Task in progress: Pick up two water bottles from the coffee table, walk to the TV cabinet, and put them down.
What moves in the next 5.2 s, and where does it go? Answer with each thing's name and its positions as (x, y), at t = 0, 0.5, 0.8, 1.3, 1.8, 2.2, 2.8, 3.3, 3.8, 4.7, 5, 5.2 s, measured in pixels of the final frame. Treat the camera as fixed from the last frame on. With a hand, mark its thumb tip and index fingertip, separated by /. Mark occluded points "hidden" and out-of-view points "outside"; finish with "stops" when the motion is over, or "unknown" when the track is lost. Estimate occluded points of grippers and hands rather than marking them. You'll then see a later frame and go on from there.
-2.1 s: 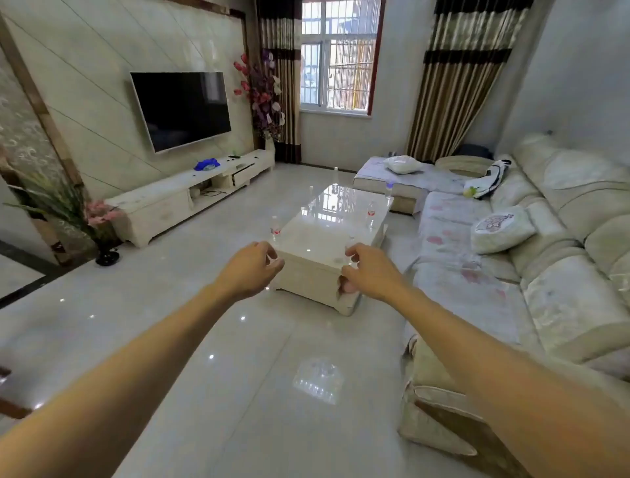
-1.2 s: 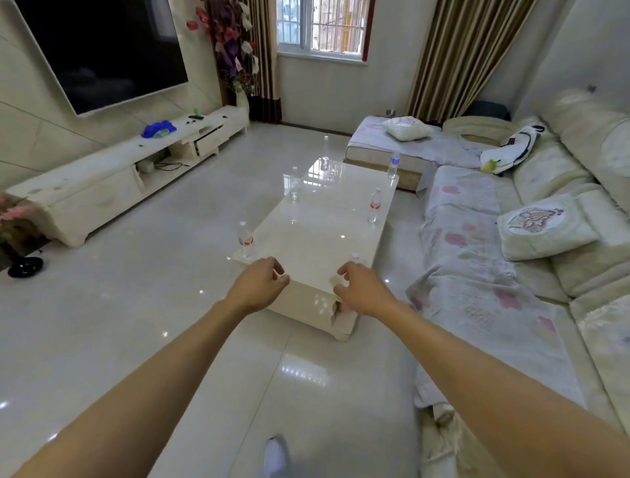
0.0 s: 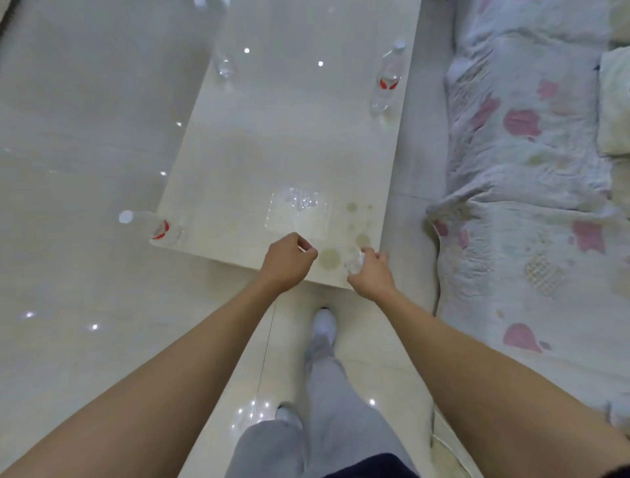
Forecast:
clear water bottle with red label: (356, 263) (350, 259) (300, 238) (201, 195) (184, 194) (106, 167) outside outside outside outside outside outside
clear water bottle with red label: (151, 226) (151, 226) (151, 226) (156, 220) (163, 228) (44, 199) outside outside outside outside outside outside
left hand: (311, 250)/(309, 251) (283, 238)/(286, 241) (208, 226)/(212, 227) (121, 214)/(114, 192) (112, 216)/(118, 210) outside outside outside outside outside outside outside
right hand: (352, 276)/(364, 251) (346, 256)/(347, 247) (291, 232)/(293, 221) (173, 182)/(177, 171) (144, 174)/(147, 166) (33, 136)/(40, 133) outside outside outside outside outside outside

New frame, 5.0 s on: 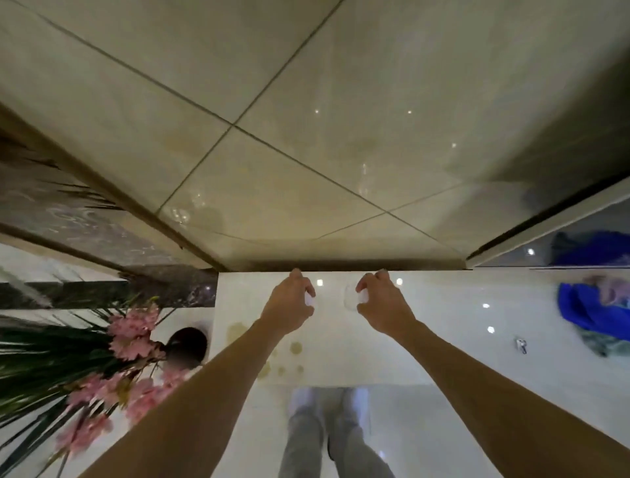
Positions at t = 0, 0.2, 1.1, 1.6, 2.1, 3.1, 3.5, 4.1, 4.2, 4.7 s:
clear water bottle with red label: (355, 297) (345, 294) (352, 286) (342, 279) stops
clear water bottle with red label: (309, 299) (317, 292) (328, 283) (316, 274) stops
left hand: (314, 306)/(312, 294) (321, 292)/(319, 282) (322, 278)/(327, 263) (501, 372)/(507, 349) outside unknown
right hand: (359, 306)/(360, 290) (350, 295)/(349, 281) (356, 282)/(360, 264) (521, 383)/(533, 357) outside unknown

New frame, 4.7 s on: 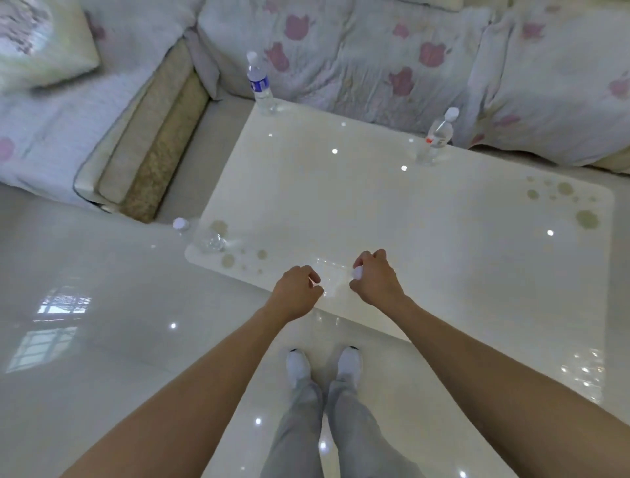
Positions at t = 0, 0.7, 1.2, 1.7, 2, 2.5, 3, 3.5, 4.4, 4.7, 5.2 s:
clear water bottle without label: (351, 276) (233, 221) (231, 230) (262, 273) (277, 427) outside outside outside outside outside outside
clear water bottle without label: (200, 235) (200, 235) (208, 237) (234, 261) (268, 371) outside outside outside outside outside outside
left hand: (318, 286)/(317, 280) (173, 224)/(173, 203) (183, 229)/(188, 222) (217, 249)/(224, 243) (253, 375)/(268, 357) outside outside unknown
right hand: (354, 281)/(358, 267) (231, 217)/(233, 206) (227, 225)/(231, 216) (252, 281)/(263, 270) (259, 467)/(282, 456) outside outside unknown

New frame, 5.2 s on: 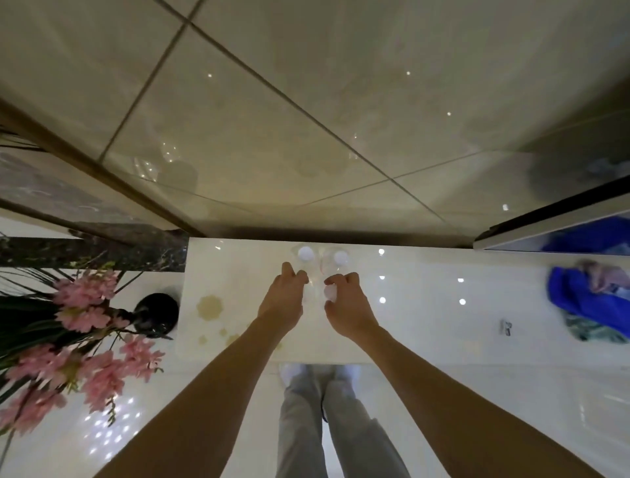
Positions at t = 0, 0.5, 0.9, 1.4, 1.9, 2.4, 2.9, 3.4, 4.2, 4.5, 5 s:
left hand: (307, 290)/(306, 276) (307, 289)/(313, 265) (469, 324)/(464, 305) outside unknown
right hand: (322, 292)/(326, 279) (355, 306)/(358, 278) (494, 344)/(492, 314) outside unknown

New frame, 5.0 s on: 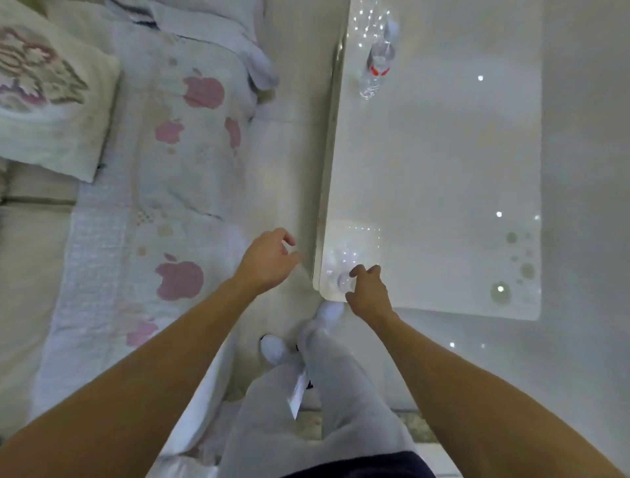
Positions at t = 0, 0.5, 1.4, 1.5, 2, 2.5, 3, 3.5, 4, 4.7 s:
clear water bottle with blue label: (346, 282) (380, 217) (410, 104) (409, 108) (447, 132) (561, 278) outside outside outside outside
clear water bottle with red label: (379, 61) (379, 61) (379, 61) (391, 62) (413, 73) (541, 177) outside outside outside outside
left hand: (296, 252)/(293, 244) (357, 150)/(353, 155) (396, 44)/(410, 26) (392, 45)/(400, 38) (424, 44)/(431, 47) (595, 156)/(610, 162) outside outside outside outside
right hand: (354, 296)/(354, 277) (393, 214)/(398, 201) (429, 75)/(434, 71) (427, 80)/(433, 76) (476, 104)/(480, 101) outside outside outside outside outside

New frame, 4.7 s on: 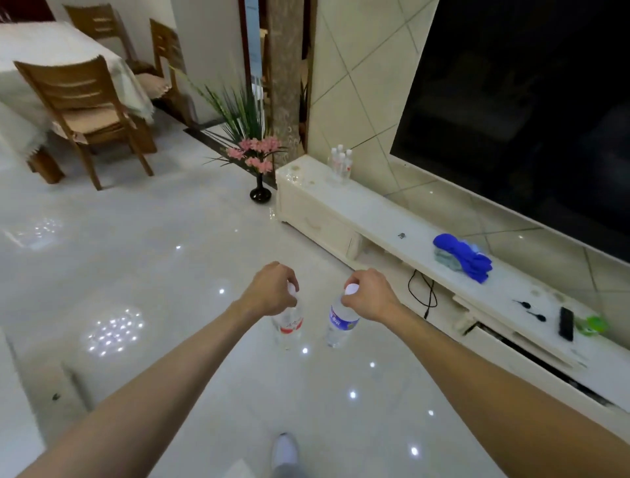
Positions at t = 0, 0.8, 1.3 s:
clear water bottle with blue label: (344, 317) (325, 153) (324, 144)
clear water bottle with red label: (288, 318) (304, 149) (312, 135)
left hand: (295, 298)/(296, 288) (306, 144)/(308, 141) (312, 134)/(314, 132)
right hand: (349, 299)/(351, 296) (326, 149)/(327, 148) (325, 141)/(329, 143)

